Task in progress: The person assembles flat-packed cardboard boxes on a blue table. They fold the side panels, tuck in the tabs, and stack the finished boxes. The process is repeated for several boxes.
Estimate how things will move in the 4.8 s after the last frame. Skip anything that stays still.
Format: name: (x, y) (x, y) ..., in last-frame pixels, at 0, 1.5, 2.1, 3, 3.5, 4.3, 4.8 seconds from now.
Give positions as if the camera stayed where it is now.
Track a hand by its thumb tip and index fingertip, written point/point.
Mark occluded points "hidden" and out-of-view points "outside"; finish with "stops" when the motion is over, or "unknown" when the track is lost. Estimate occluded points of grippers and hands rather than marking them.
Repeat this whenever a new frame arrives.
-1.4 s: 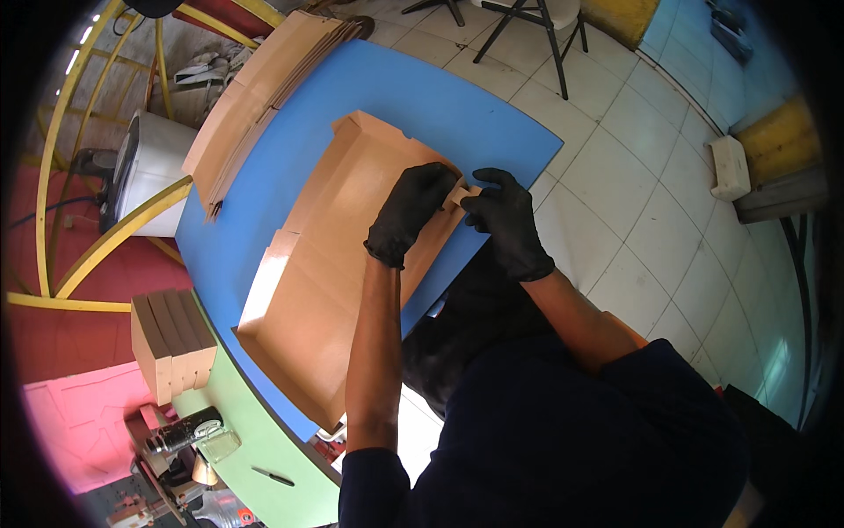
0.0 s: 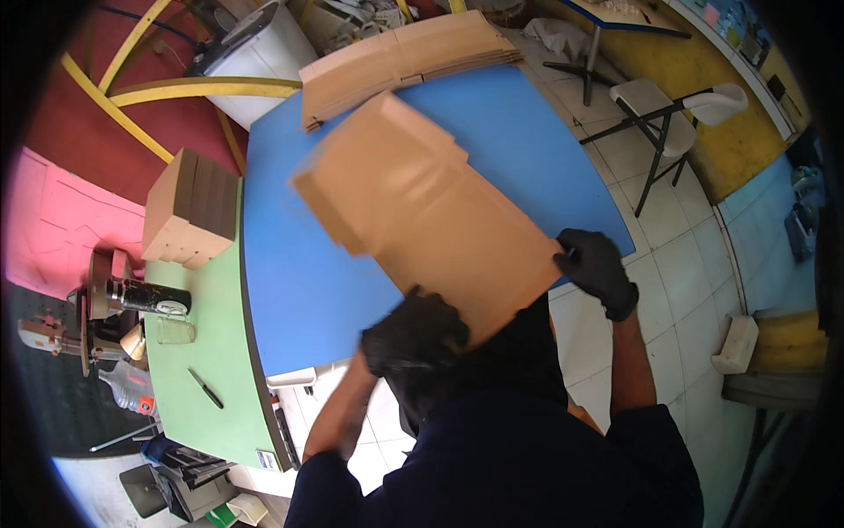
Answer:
brown cardboard pizza box: (422, 211) (361, 236) (353, 234) (357, 235) (360, 234) (353, 257) (368, 267)
left hand: (462, 352)/(468, 338) (424, 340)/(415, 339) (420, 340)/(414, 331) (417, 330)/(416, 323) (424, 334)/(419, 324) (339, 385)/(340, 367) (466, 318)/(470, 295)
right hand: (549, 260)/(554, 236) (440, 335)/(435, 311) (429, 329)/(430, 295) (430, 323)/(434, 294) (436, 320)/(438, 289) (503, 250)/(483, 214) (539, 294)/(520, 278)

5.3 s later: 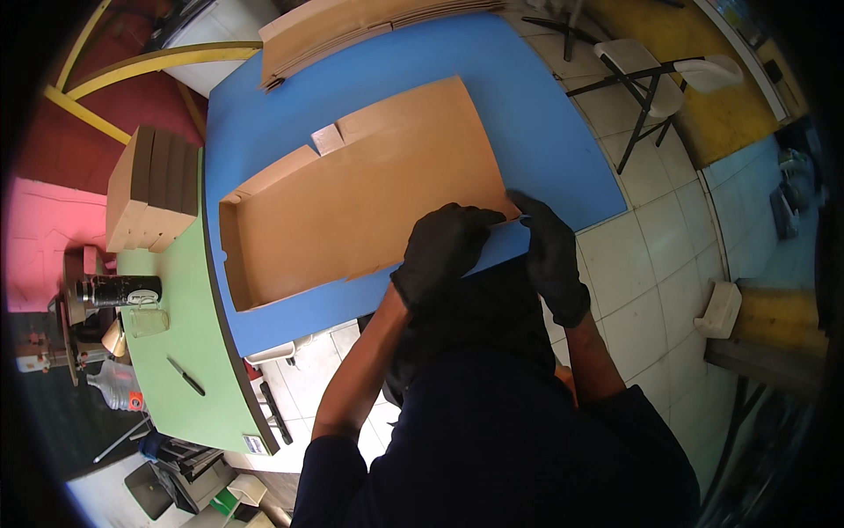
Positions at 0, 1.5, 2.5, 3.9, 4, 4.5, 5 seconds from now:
brown cardboard pizza box: (353, 205) (376, 199) (427, 159) (403, 144) stops
left hand: (483, 233)/(490, 217) (526, 203)/(519, 207) (470, 336)/(467, 302) (461, 260)/(451, 261) (461, 262)/(451, 261) (453, 277)/(448, 265) (460, 276)/(456, 265)
right hand: (536, 224)/(521, 195) (530, 214)/(536, 203) (544, 201)/(551, 193) (485, 265)/(482, 232) (483, 266)/(481, 235) (468, 266)/(473, 234) (464, 260)/(472, 221)

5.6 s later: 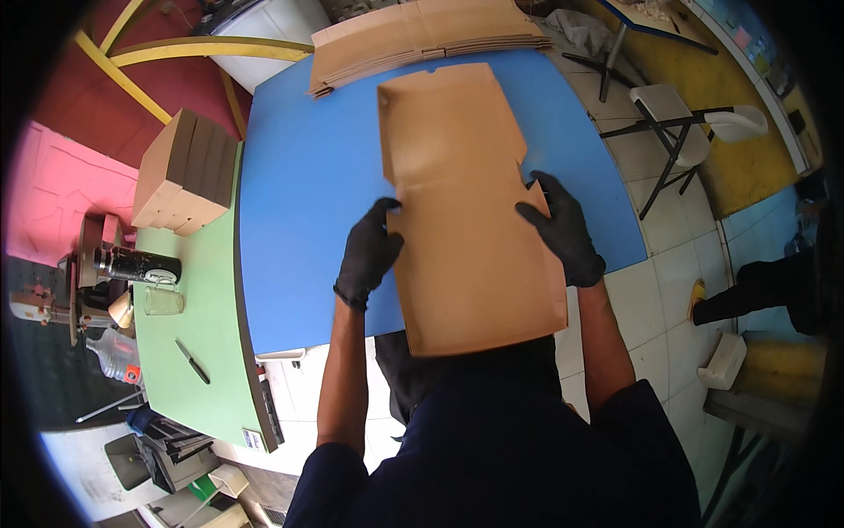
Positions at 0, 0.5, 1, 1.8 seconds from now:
brown cardboard pizza box: (462, 191) (451, 232) (452, 244) (422, 165)
left hand: (399, 236)/(394, 209) (387, 233)/(382, 251) (392, 260)/(384, 248) (384, 193)/(364, 181)
right hand: (519, 208)/(532, 181) (514, 214)/(522, 209) (510, 214)/(514, 208) (483, 161)/(480, 153)

